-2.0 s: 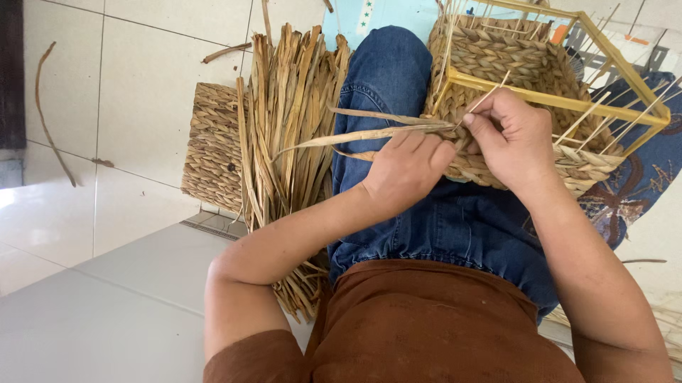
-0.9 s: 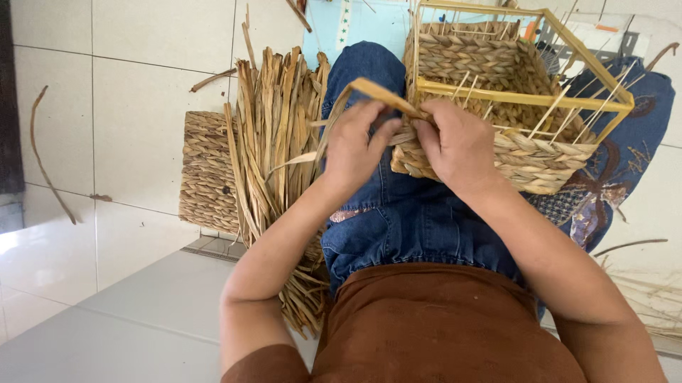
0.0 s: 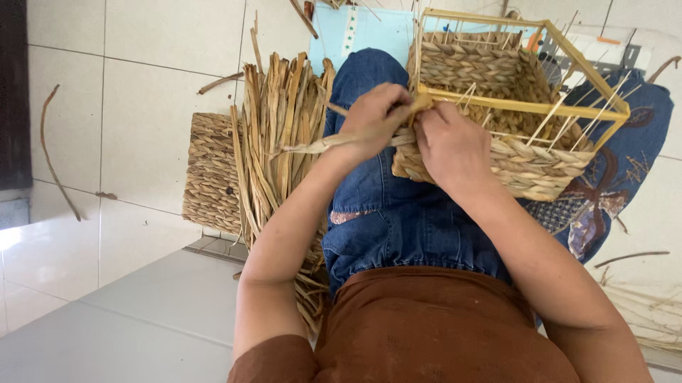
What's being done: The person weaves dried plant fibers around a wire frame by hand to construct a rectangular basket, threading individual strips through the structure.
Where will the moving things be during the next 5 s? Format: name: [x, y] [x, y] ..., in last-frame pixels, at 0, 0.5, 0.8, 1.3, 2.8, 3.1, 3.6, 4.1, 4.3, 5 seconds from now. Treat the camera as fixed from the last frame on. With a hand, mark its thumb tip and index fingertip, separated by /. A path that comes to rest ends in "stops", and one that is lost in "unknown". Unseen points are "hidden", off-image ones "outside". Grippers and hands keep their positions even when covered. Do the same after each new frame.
dried fiber weaving strands: [357, 136] [396, 136] [394, 101] [333, 122] [408, 231] [435, 186] [432, 187] [434, 191] stops
left hand: [406, 109]/[408, 105] [401, 118]/[400, 114] [379, 110]/[388, 82] [223, 106]/[248, 102] [408, 106]/[404, 99] [412, 113]/[421, 107] [410, 115]/[424, 108] [406, 113]/[406, 106] [407, 116]/[406, 110] [408, 117]/[404, 113]
right hand: [419, 125]/[425, 123] [437, 123]/[479, 74] [478, 120]/[496, 88] [470, 142]/[470, 131] [402, 196]/[401, 180] [448, 121]/[438, 109] [423, 117]/[423, 115] [430, 131]/[430, 120] [420, 142]/[416, 137] [420, 149]/[429, 150]

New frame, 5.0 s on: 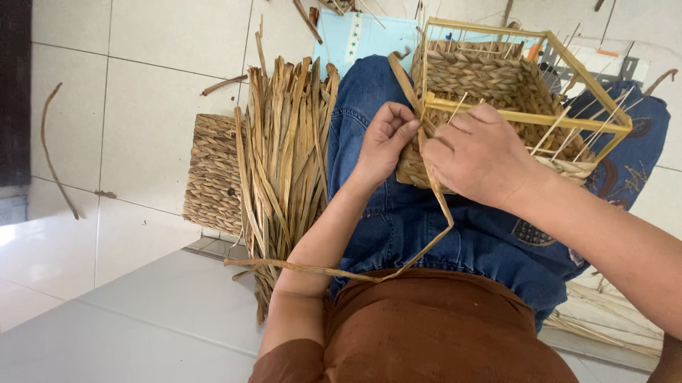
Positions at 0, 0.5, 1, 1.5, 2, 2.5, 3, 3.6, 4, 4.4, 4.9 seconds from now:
woven basket with yellow wire frame: [501, 112] [506, 117] [509, 117] [514, 117] stops
dried fiber weaving strands: [439, 197] [451, 182] [486, 185] [442, 198] [505, 151] [541, 169] [549, 155] [538, 147] [496, 161] [522, 162] [561, 154]
left hand: [415, 123]/[411, 119] [415, 132]/[417, 121] [421, 147]/[439, 134] [429, 133]/[434, 119] [439, 136]/[439, 130] [445, 146]/[459, 135] [454, 139]/[457, 134] [464, 142]/[467, 136] [467, 134]/[465, 121] [471, 158]/[487, 138] [473, 152]/[471, 139]
right hand: [429, 154]/[438, 155] [512, 232]/[485, 200] [562, 243]/[579, 213] [441, 158]/[446, 152] [523, 166]/[540, 155] [464, 190]/[482, 185] [476, 158]/[478, 146] [504, 160]/[518, 143] [498, 177]/[516, 185] [502, 173]/[512, 171] [494, 148]/[501, 127]

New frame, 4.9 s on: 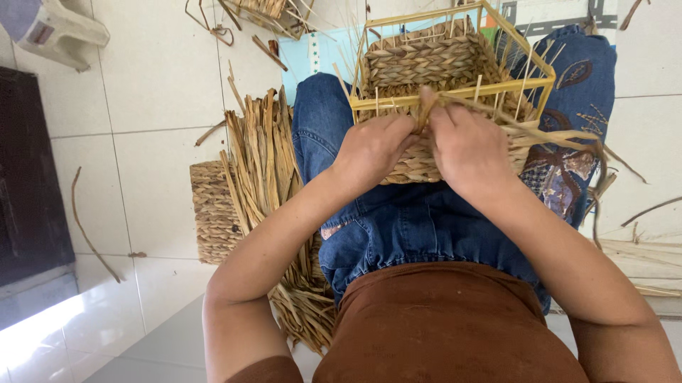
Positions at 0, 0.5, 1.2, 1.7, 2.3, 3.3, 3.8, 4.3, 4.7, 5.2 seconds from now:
woven basket with yellow wire frame: [445, 96] [446, 95] [448, 93] [449, 92] [446, 92] [447, 96] [443, 98] [436, 107] [433, 106] [427, 105]
dried fiber weaving strands: [501, 119] [492, 144] [499, 145] [474, 151] [462, 135] [517, 129] [485, 196] [451, 227] [443, 218] [444, 209]
left hand: [415, 140]/[408, 129] [402, 143]/[412, 129] [421, 127]/[424, 117] [425, 129]/[424, 123] [440, 150]/[439, 131] [440, 141]/[439, 130] [431, 142]/[436, 133] [415, 166]/[416, 159] [414, 150]/[420, 147] [412, 161]/[410, 160]
right hand: [437, 129]/[435, 107] [426, 135]/[427, 103] [444, 148]/[448, 135] [495, 151]/[503, 151] [468, 143]/[480, 134] [476, 157]/[486, 156] [445, 153]/[452, 141] [432, 178]/[431, 161] [423, 177]/[419, 158] [417, 176]/[427, 163]

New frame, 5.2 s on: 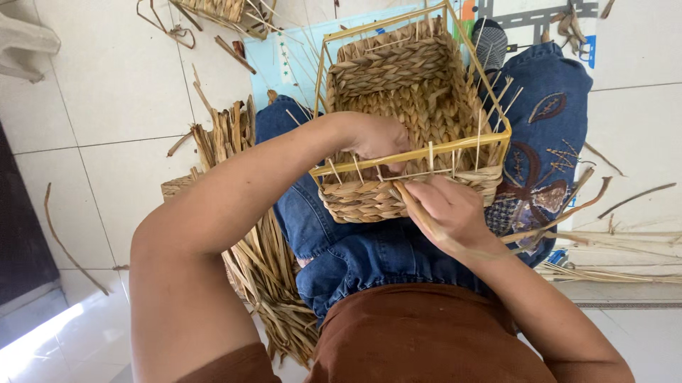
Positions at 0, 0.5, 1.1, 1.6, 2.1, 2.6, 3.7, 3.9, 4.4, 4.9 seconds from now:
dried fiber weaving strands: [432, 226] [439, 229] [433, 221] [439, 226] [342, 110] [417, 210] [400, 92] [438, 67] [449, 65] [455, 207]
left hand: [398, 174]/[396, 172] [390, 171]/[393, 169] [371, 132]/[375, 142] [395, 140]/[399, 135] [297, 10]/[281, 7] [410, 162]/[406, 156] [438, 157]/[433, 155] [442, 128]/[435, 158] [456, 116]/[436, 138] [384, 163]/[388, 151]
right hand: [400, 197]/[409, 184] [404, 195]/[406, 184] [402, 199]/[411, 193] [407, 201]/[414, 195] [444, 206]/[450, 192] [450, 199]/[457, 190] [457, 171]/[458, 154] [456, 171]/[458, 150] [452, 177]/[447, 168] [432, 129]/[424, 125]

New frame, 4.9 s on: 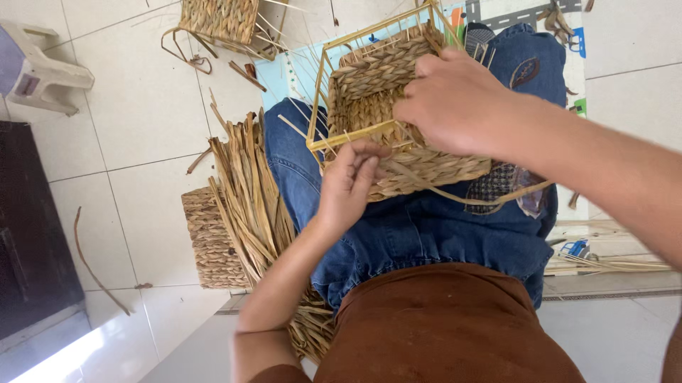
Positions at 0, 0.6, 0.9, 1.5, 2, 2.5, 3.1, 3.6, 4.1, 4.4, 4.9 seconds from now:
woven basket with yellow wire frame: [400, 106] [400, 108] [394, 109] [393, 105] [386, 106] [389, 107] [379, 104] stops
dried fiber weaving strands: [448, 195] [448, 138] [445, 193] [498, 143] [435, 144] [458, 172] [455, 130] [450, 145] [466, 105] [484, 152] [476, 178]
left hand: [376, 157]/[379, 146] [432, 143]/[437, 123] [411, 156]/[408, 142] [399, 151]/[407, 137] [405, 156]/[409, 139] [397, 157]/[399, 146] [397, 147]/[403, 133] [400, 142]/[403, 128] [415, 142]/[411, 133] [414, 158]/[413, 140] [409, 162]/[411, 151]
right hand: [418, 121]/[412, 118] [457, 128]/[457, 111] [393, 158]/[390, 141] [593, 196]/[597, 179] [440, 163]/[454, 158] [418, 150]/[417, 131] [475, 129]/[478, 113] [483, 139]/[492, 127] [443, 149]/[445, 146] [423, 145]/[419, 130] [419, 150]/[415, 135]

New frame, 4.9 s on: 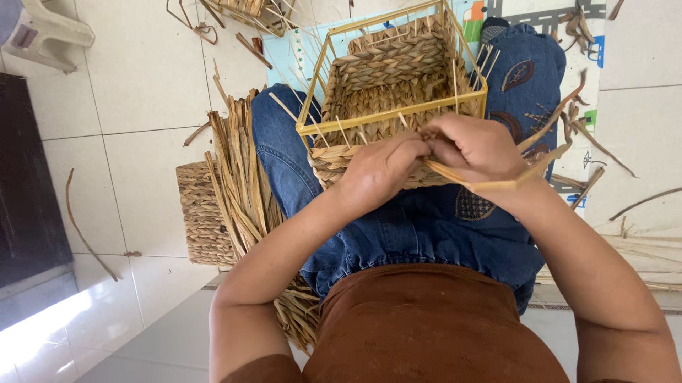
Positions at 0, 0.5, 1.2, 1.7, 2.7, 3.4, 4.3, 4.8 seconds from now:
woven basket with yellow wire frame: [392, 99] [392, 96] [389, 102] [388, 103] [421, 94] [392, 103] stops
dried fiber weaving strands: [490, 184] [470, 134] [471, 138] [480, 150] [518, 130] [500, 134] [500, 134] [491, 128]
long flat dried fiber strip: hidden hidden hidden hidden hidden [263, 130] [485, 157] [487, 149]
left hand: [422, 161]/[425, 150] [430, 142]/[435, 131] [447, 144]/[451, 132] [438, 139]/[439, 127] [275, 120]/[273, 115] [291, 175]/[290, 172] [368, 173]/[361, 160] [469, 154]/[462, 138]
right hand: [432, 149]/[430, 133] [489, 138]/[500, 125] [485, 144]/[493, 140] [459, 148]/[461, 133] [541, 119]/[551, 109] [392, 208]/[387, 198] [516, 194]/[512, 173] [501, 153]/[500, 141]

